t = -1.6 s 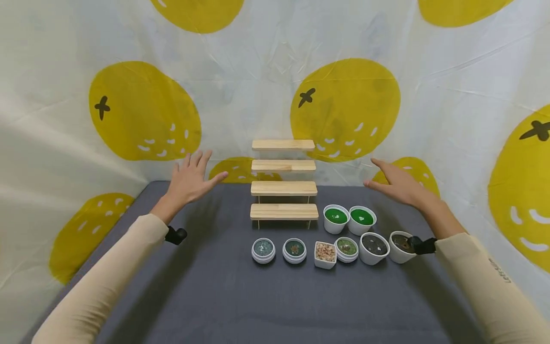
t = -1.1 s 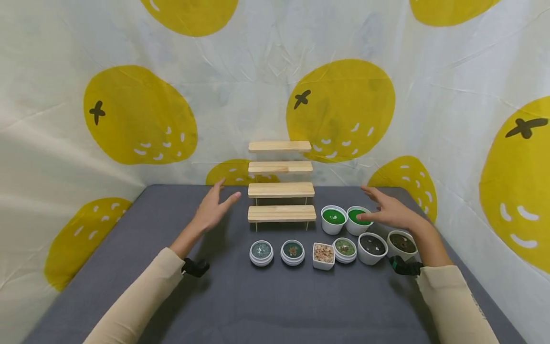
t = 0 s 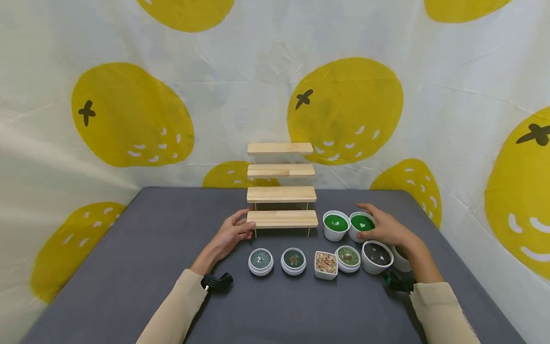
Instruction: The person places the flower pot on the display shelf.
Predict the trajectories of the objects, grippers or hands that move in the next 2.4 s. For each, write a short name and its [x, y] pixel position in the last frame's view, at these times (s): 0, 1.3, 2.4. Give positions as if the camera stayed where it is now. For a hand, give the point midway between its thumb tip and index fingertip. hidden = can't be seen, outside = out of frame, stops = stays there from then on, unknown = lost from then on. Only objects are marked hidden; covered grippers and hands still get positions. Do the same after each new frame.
white pot with green filling: [362, 226] [362, 205] [312, 166]
right hand: [361, 221] [366, 198] [313, 160]

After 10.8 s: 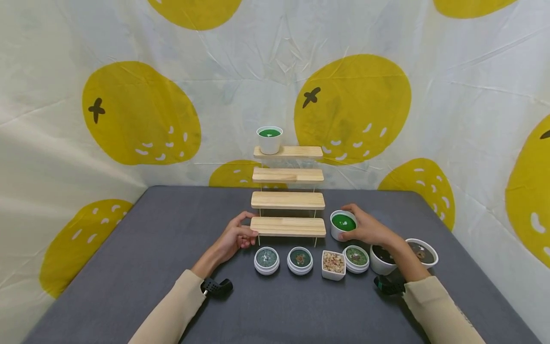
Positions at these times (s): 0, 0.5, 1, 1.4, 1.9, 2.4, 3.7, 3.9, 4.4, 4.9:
white pot with green filling: [343, 226] [344, 225] [345, 222] [345, 217] [345, 213] [346, 213] [341, 216] [340, 218] [337, 222] [337, 222]
right hand: [346, 223] [346, 222] [347, 218] [348, 213] [349, 210] [348, 209] [345, 211] [343, 213] [339, 218] [339, 218]

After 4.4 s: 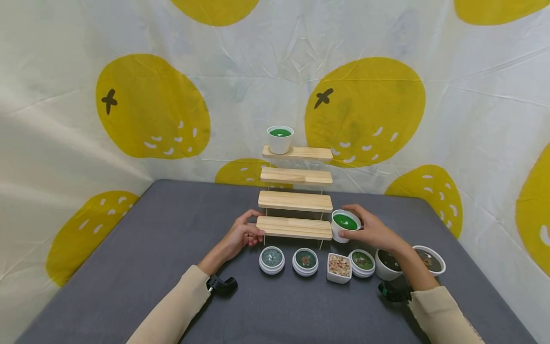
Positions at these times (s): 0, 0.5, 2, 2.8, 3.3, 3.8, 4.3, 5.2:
white pot with green filling: [345, 226] [345, 225] [332, 159] [317, 139] stops
right hand: [347, 221] [347, 221] [338, 155] [317, 139] [317, 141] [322, 144] [341, 144] [392, 217]

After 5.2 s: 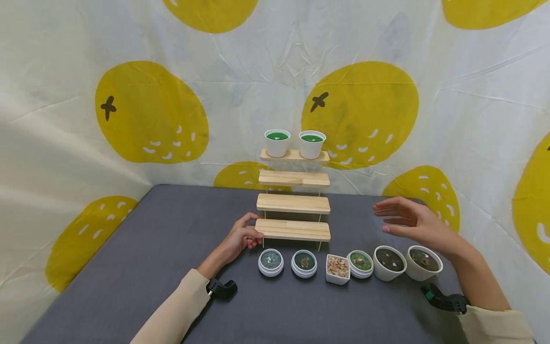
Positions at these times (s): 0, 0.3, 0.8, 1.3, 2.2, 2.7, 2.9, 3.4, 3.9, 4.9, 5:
white pot with dark brown filling: [423, 263] [423, 263] [423, 263] [424, 263] [413, 247] [409, 244] [407, 241] [405, 240] stops
right hand: [388, 218] [397, 225] [418, 246] [419, 257] [411, 248] [407, 243] [406, 241] [403, 240] stops

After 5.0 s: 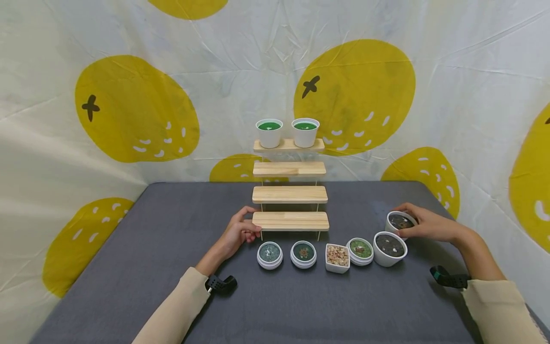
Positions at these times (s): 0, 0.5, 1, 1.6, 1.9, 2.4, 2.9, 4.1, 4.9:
white pot with dark brown filling: [400, 225] [398, 224] [397, 224] [396, 222] [394, 223] [392, 223] [392, 220] [375, 197] [345, 179]
right hand: [401, 223] [400, 223] [399, 222] [398, 219] [396, 220] [394, 220] [394, 218] [379, 195] [346, 177]

